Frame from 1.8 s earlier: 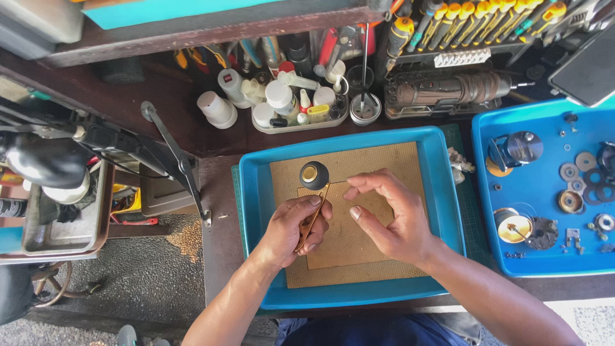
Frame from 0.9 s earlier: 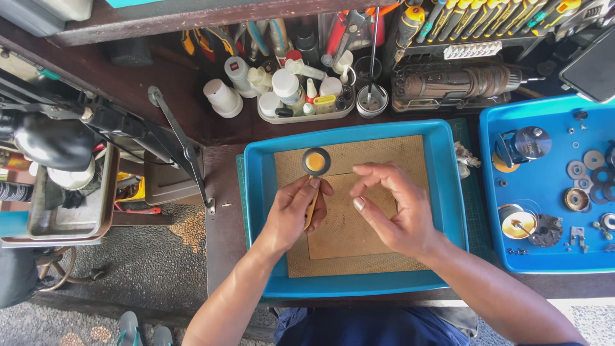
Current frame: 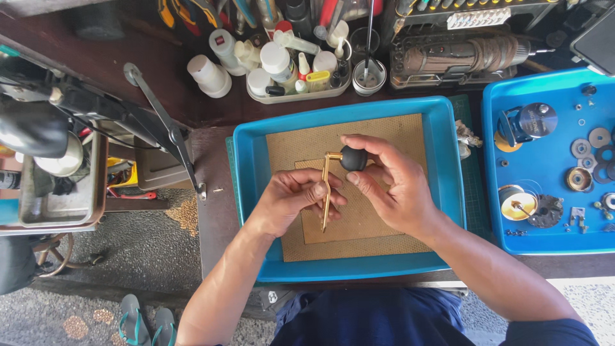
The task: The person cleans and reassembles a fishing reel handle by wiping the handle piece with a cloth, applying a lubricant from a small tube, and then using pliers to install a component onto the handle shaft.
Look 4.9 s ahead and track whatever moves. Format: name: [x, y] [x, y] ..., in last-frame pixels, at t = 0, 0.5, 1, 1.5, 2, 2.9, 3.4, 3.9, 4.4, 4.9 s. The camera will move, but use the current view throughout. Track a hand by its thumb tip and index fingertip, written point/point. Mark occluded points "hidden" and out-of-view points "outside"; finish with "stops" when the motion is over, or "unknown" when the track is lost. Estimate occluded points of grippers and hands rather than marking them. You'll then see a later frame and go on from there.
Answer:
gold reel handle with black knob: [329, 178] [332, 182] [334, 181] [343, 176] [363, 194] stops
crumpled white cloth: [467, 139] [467, 139] [467, 139] [470, 146] [470, 119] [490, 131] [474, 121] stops
thin metal tweezers and pick: hidden hidden hidden [410, 195] [410, 195] [410, 195] [410, 195] [518, 149] outside outside
left hand: [328, 187]/[340, 185] [326, 191]/[343, 179] [328, 192]/[341, 179] [336, 187]/[338, 181] [480, 137]/[472, 141] [507, 130]/[491, 120] [416, 165]/[449, 159] [520, 157]/[517, 145] outside outside
right hand: [351, 175]/[351, 142] [353, 171]/[347, 140] [353, 170]/[343, 139] [477, 151]/[474, 135] [469, 139]/[473, 122] [515, 133]/[518, 133] [449, 178]/[451, 194] [548, 164]/[557, 158] outside outside

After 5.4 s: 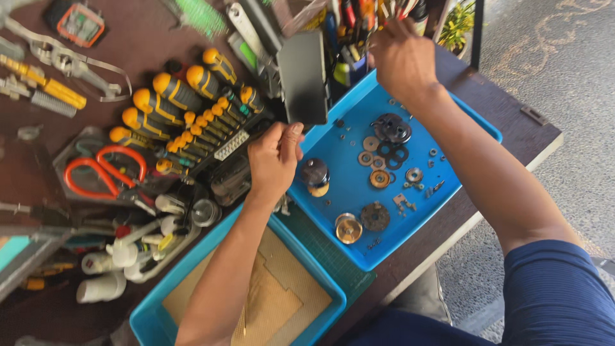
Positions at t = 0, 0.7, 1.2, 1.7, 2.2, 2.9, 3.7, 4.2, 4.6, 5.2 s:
gold reel handle with black knob: [246, 308] [246, 308] [238, 285] [210, 301] [214, 300] [213, 285] [204, 305] [213, 322] [218, 328] [200, 311]
crumpled white cloth: [283, 205] [283, 205] [283, 205] [283, 205] [283, 205] [283, 205] [266, 201] [179, 288] [185, 281] [203, 279]
left hand: [299, 128]/[300, 140] [191, 290]/[195, 273] [187, 295]/[194, 291] [205, 324]/[211, 299] [203, 329]/[209, 305] [184, 310]/[190, 293] [199, 299]/[200, 281] [205, 287]/[209, 282] [216, 295]/[220, 293] [202, 293]/[202, 294]
right hand: [376, 51]/[378, 46] [243, 277]/[246, 273] [234, 271]/[233, 265] [216, 276]/[206, 273] [212, 283]/[205, 280] [212, 277]/[214, 267] [268, 201]/[262, 201] [172, 300]/[173, 288] [189, 290]/[200, 285] [190, 269]/[198, 281]

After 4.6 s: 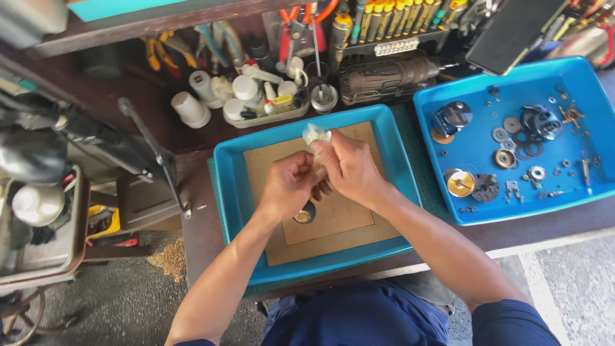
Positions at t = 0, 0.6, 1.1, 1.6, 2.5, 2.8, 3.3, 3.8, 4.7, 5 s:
gold reel handle with black knob: [307, 199] [302, 176] [300, 167] [305, 161] [306, 148] [312, 167] [306, 151] [311, 167] [309, 160] [311, 153]
crumpled white cloth: [316, 137] [328, 148] [324, 158] [318, 148] [330, 139] [327, 137] [302, 160] [326, 147] [324, 152] [322, 159]
left hand: [323, 170]/[327, 171] [316, 160]/[313, 161] [309, 168]/[308, 161] [318, 163]/[312, 157] [312, 178]/[312, 137] [322, 192]/[327, 151] [309, 188]/[314, 153] [319, 201]/[324, 166] [317, 192]/[316, 170] [317, 191]/[314, 172]
right hand: [319, 146]/[324, 150] [327, 130]/[320, 147] [332, 158]/[332, 162] [317, 150]/[306, 142] [336, 134]/[323, 117] [321, 138]/[322, 128] [310, 164]/[302, 149] [329, 153]/[323, 143] [323, 156]/[320, 144] [317, 164]/[316, 153]

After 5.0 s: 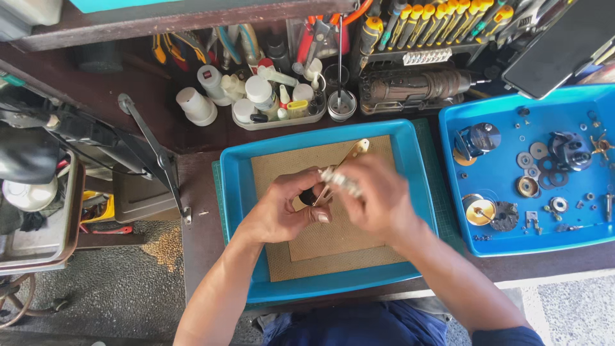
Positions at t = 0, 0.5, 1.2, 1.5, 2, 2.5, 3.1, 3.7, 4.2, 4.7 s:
gold reel handle with black knob: [332, 178] [335, 173] [331, 182] [333, 172] [337, 171] [325, 184] [332, 171] [330, 169] [326, 162] [330, 161]
crumpled white cloth: [341, 182] [336, 188] [345, 177] [333, 192] [342, 184] [339, 184] [331, 196] [333, 188] [362, 180] [362, 175]
left hand: [334, 219]/[332, 196] [334, 214]/[336, 191] [337, 215]/[339, 183] [335, 210]/[338, 181] [334, 209]/[338, 176] [335, 199]/[338, 177] [328, 193]/[330, 172] [327, 192]/[331, 169] [329, 178]/[327, 160] [333, 181]/[328, 158]
right hand: [335, 186]/[336, 174] [330, 189]/[329, 178] [339, 171]/[340, 165] [328, 195]/[327, 181] [337, 182]/[334, 175] [332, 182]/[333, 175] [328, 193]/[325, 186] [329, 185]/[321, 180] [346, 178]/[348, 169] [332, 181]/[332, 175]

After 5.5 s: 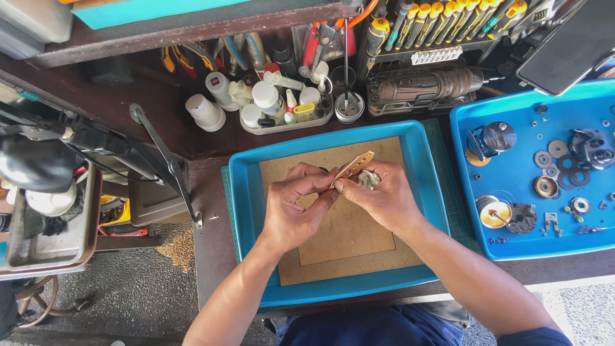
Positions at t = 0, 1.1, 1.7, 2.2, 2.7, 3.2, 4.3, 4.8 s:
gold reel handle with black knob: [349, 171] [349, 172] [347, 168] [320, 153] [313, 150] [301, 157] [313, 167] [323, 166]
crumpled white cloth: [368, 179] [367, 181] [371, 178] [366, 160] [330, 189] [346, 185] [358, 181] [362, 177]
left hand: [334, 190]/[340, 181] [340, 194]/[344, 186] [340, 196]/[343, 174] [320, 176]/[320, 158] [317, 173]/[318, 154] [319, 175]/[309, 162] [297, 162]/[309, 155] [320, 180]/[314, 148]
right hand: [336, 184]/[335, 180] [339, 185]/[339, 183] [340, 173]/[348, 187] [364, 173]/[352, 145] [324, 190]/[320, 188] [327, 190]/[328, 179] [324, 191]/[334, 157] [326, 189]/[338, 157]

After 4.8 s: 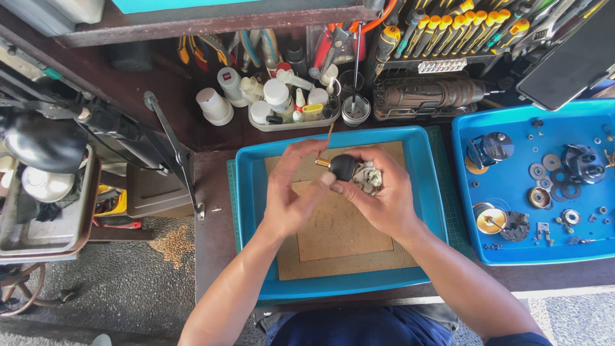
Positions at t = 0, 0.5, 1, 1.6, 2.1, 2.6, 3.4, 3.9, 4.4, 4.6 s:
gold reel handle with black knob: [332, 161] [321, 170] [306, 170] [279, 208] [250, 190] [248, 186] [211, 141] [223, 160] [251, 212] [275, 208]
crumpled white cloth: [367, 177] [358, 174] [343, 178] [323, 204] stops
blue-handled pliers: hidden hidden hidden hidden hidden hidden hidden [273, 45] [339, 221] [364, 222]
left hand: [329, 175]/[325, 143] [326, 174]/[327, 158] [324, 167]/[318, 161] [286, 182]/[288, 174] [212, 145]/[241, 150] [219, 149]/[242, 145] [178, 104]/[197, 98] [197, 122]/[217, 111] [231, 175]/[266, 176] [265, 171]/[295, 177]
right hand: [333, 185]/[347, 154] [330, 182]/[335, 166] [341, 196]/[330, 163] [310, 209]/[298, 197] [207, 94]/[204, 80] [203, 30]/[213, 48] [202, 20]/[205, 9] [281, 34]/[277, 38] [337, 217]/[325, 205] [361, 224]/[349, 202]

